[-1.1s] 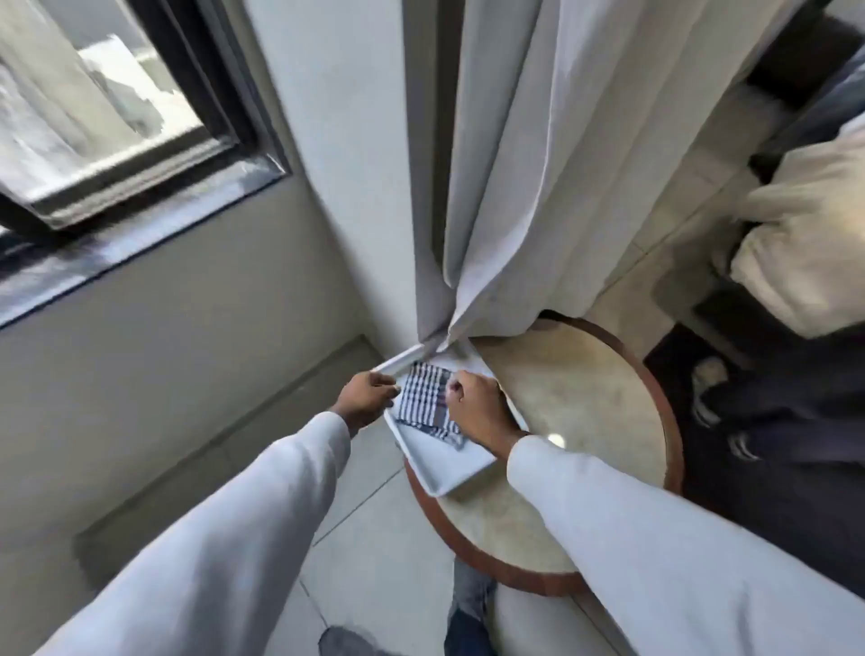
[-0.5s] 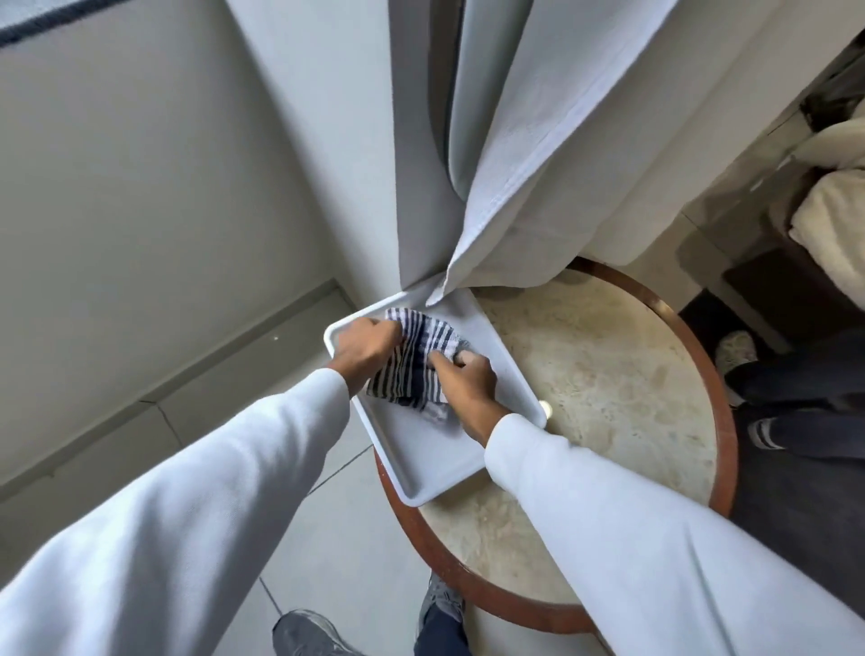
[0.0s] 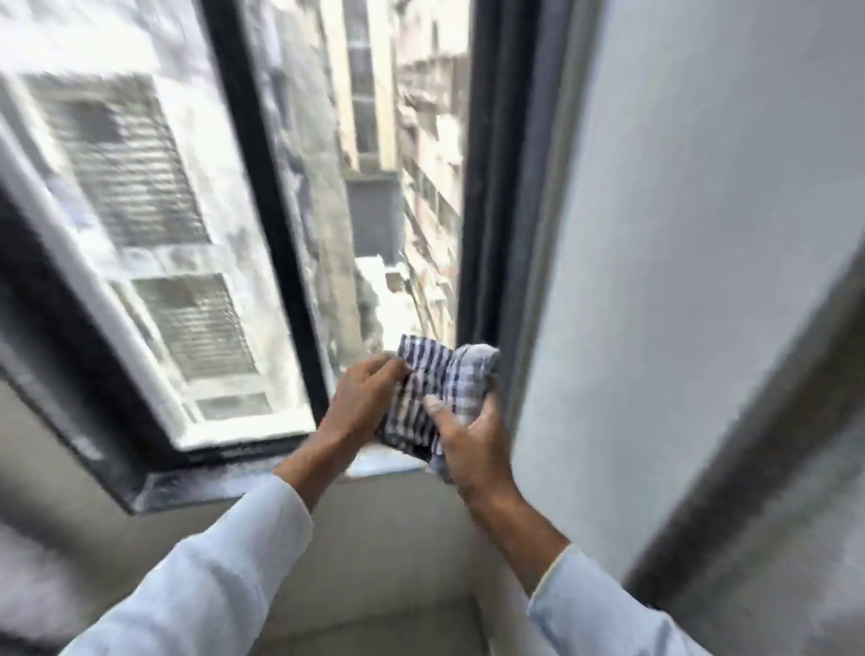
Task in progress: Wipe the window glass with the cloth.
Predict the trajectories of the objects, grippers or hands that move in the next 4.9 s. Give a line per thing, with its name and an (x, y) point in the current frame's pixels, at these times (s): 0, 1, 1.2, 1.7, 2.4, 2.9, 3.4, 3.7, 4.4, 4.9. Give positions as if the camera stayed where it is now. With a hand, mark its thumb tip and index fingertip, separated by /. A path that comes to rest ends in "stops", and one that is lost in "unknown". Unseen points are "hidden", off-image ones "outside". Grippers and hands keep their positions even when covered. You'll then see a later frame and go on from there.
striped checkered cloth: (437, 396) outside outside outside outside outside (324, 105) (355, 110) (397, 42) (328, 73)
left hand: (409, 369)/(410, 389) outside outside outside outside (214, 3)/outside (232, 19)/outside (236, 28)/outside (237, 31)/outside (231, 21)/outside
right hand: (430, 402)/(447, 374) (73, 6)/outside (42, 77)/outside outside (136, 5)/outside (332, 23)/outside (318, 157)/(282, 93) (344, 149)/(318, 83) (356, 80)/(364, 13) (327, 116)/(288, 54)

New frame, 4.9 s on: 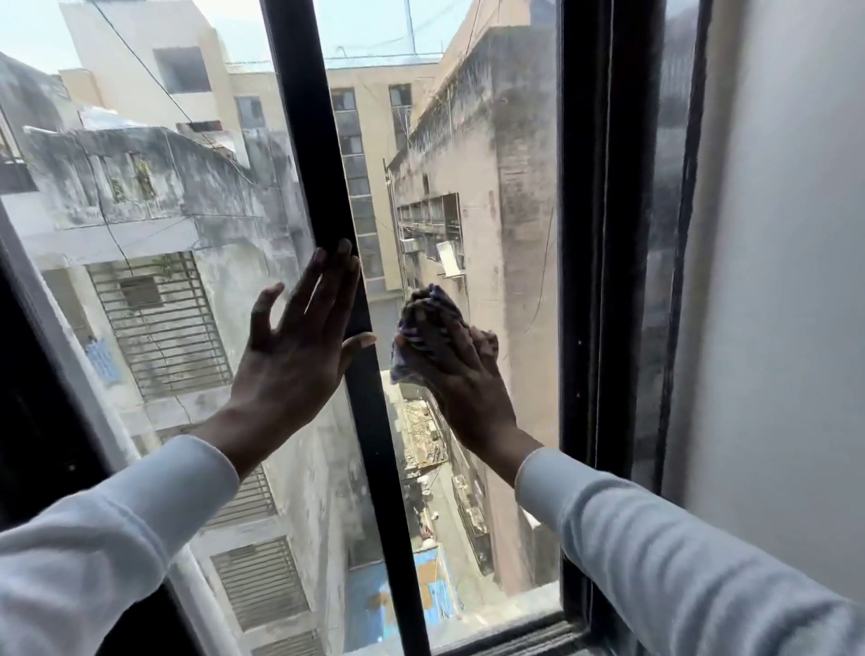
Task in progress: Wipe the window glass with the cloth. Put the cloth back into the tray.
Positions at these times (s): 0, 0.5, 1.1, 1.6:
striped checkered cloth: (435, 335) (465, 430) outside outside
left hand: (362, 328)/(339, 256) (362, 358)/(371, 301) outside outside
right hand: (433, 368)/(402, 330) (468, 413)/(448, 399) outside outside

